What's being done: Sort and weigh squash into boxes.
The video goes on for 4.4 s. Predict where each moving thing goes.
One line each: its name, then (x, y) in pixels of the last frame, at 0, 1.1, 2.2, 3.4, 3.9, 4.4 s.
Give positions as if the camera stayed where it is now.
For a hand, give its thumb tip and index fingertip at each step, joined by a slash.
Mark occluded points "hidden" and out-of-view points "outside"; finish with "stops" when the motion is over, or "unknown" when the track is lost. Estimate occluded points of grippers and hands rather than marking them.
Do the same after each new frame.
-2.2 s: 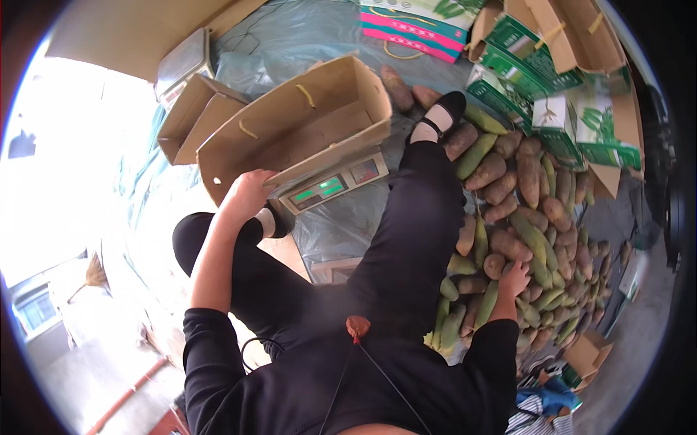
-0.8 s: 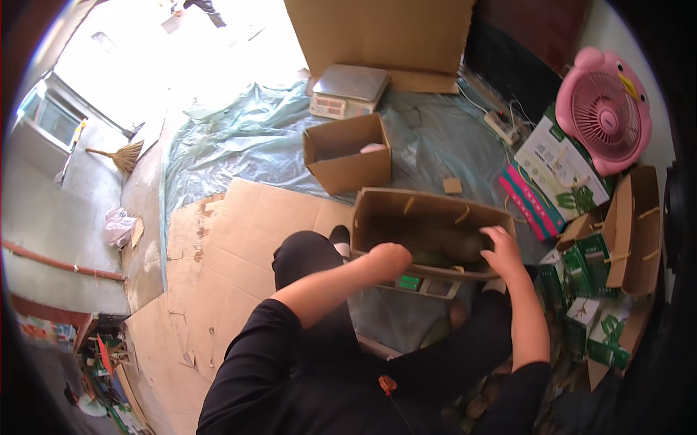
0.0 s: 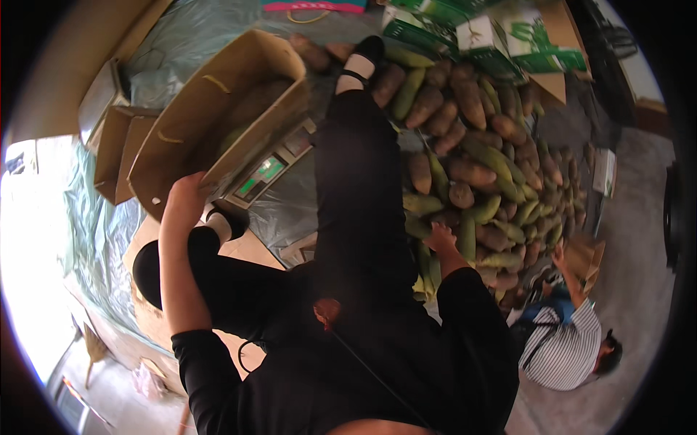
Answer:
green squash: hidden hidden (400, 177) hidden (308, 31) hidden
left hand: (207, 191)/(209, 180) (212, 201)/(221, 185) (209, 193)/(210, 181) (196, 211)/(196, 202) (193, 207)/(194, 199) (191, 207)/(192, 198)
right hand: (426, 240)/(435, 222) (408, 153)/(419, 139) (349, 48)/(356, 28) (397, 174)/(396, 161) (343, 69)/(336, 23) (263, 80)/(258, 53)

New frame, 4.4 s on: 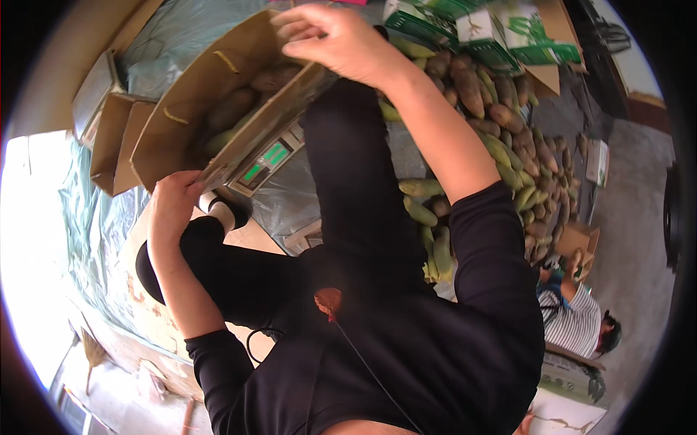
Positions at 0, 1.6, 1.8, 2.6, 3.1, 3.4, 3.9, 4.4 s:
left hand: (198, 187)/(199, 178) (218, 180)/(217, 175) (233, 173)/(224, 169) (226, 169)/(222, 166) (230, 163)/(222, 156) (231, 166)/(224, 158) (203, 169)/(205, 150) (207, 174)/(211, 158)
right hand: (288, 51)/(281, 26) (427, 172)/(428, 168) (451, 151)/(447, 146) (361, 52)/(354, 41) (397, 123)/(395, 117) (353, 128)/(352, 123) (373, 202)/(378, 197) (441, 197)/(443, 192)

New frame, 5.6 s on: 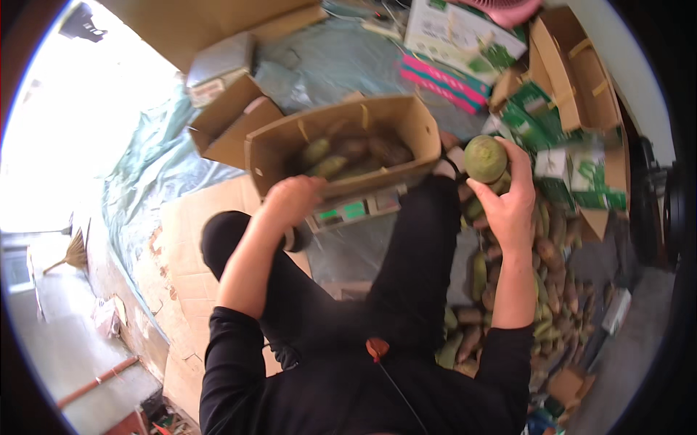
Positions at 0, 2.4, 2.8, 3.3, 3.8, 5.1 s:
long green squash: (486, 159) (385, 148) stops
right hand: (477, 184)/(500, 146) (423, 294)/(425, 292) (428, 295)/(430, 293) (470, 277)/(477, 274) (470, 273)/(483, 267) (503, 293)/(500, 292)

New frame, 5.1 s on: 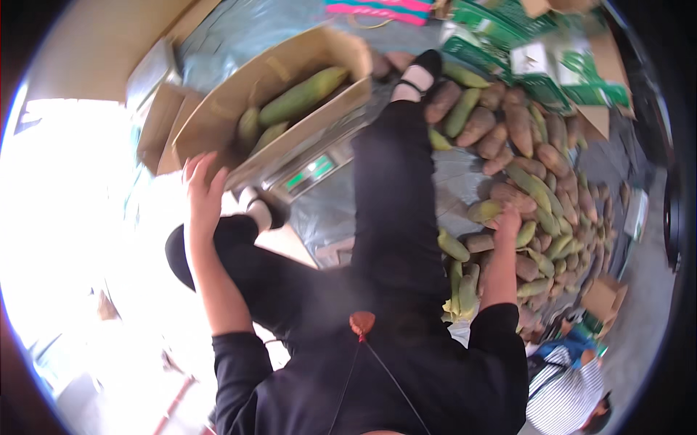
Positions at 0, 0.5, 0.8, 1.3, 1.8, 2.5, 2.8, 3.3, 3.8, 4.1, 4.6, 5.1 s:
tapered green squash with a long tail: (487, 210) (482, 76) (282, 79) hidden hidden (260, 129) stops
pointed green squash: (453, 246) (453, 246) (453, 246) (453, 246) (447, 239) (448, 184) (447, 142) (429, 33) (278, 86) stops
left hand: (232, 164)/(226, 147) (233, 170)/(221, 153) (237, 171)/(225, 154) (225, 164)/(226, 155) (202, 155)/(201, 147) (189, 200)/(197, 204) (222, 203)/(230, 203) (222, 202)/(229, 197) (226, 222)/(229, 216) (172, 224)/(180, 221) (230, 173)/(234, 151) (235, 163)/(234, 146)
right hand: (513, 211)/(510, 210) (566, 99)/(545, 87) (326, 29)/(312, 35) (497, 165)/(497, 158) (449, 238)/(454, 230) (445, 232)/(447, 227) (473, 213)/(490, 194) (430, 50)/(451, 2) (356, 74)/(348, 51) (463, 148)/(465, 136) (425, 243)/(428, 239) (471, 260)/(475, 258)

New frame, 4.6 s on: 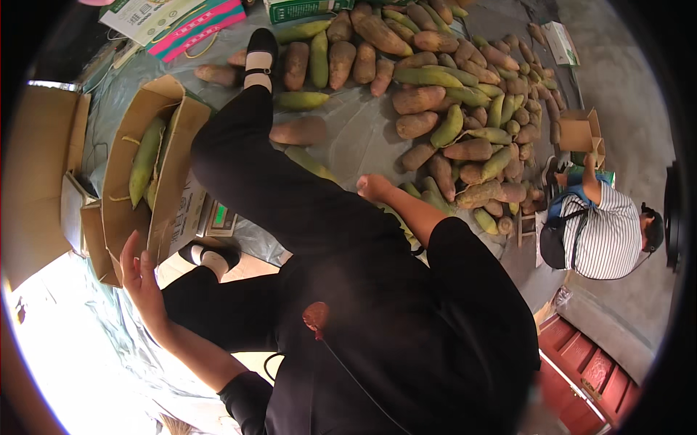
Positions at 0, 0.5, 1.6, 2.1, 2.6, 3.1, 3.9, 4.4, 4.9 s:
pointed green squash: (145, 161) (145, 161) (145, 161) (145, 161) (145, 161) (144, 162) (279, 16) (378, 151) (360, 147)
short green squash: (432, 189) (432, 189) (395, 162) (344, 151) (337, 147) (329, 142) stops
left hand: (141, 255)/(134, 237) (147, 246)/(139, 233) (145, 244)/(134, 236) (147, 244)/(135, 237) (150, 245)/(136, 235) (144, 251)/(134, 239) (139, 242)/(131, 228) outside/(205, 434) outside
right hand: (357, 193)/(359, 188) (412, 176)/(414, 172) (410, 166)/(410, 140) (361, 142)/(357, 120) (160, 108)/(150, 97) (138, 183)/(138, 179) (298, 27)/(306, 4) (386, 148)/(392, 143) (366, 138)/(369, 128)

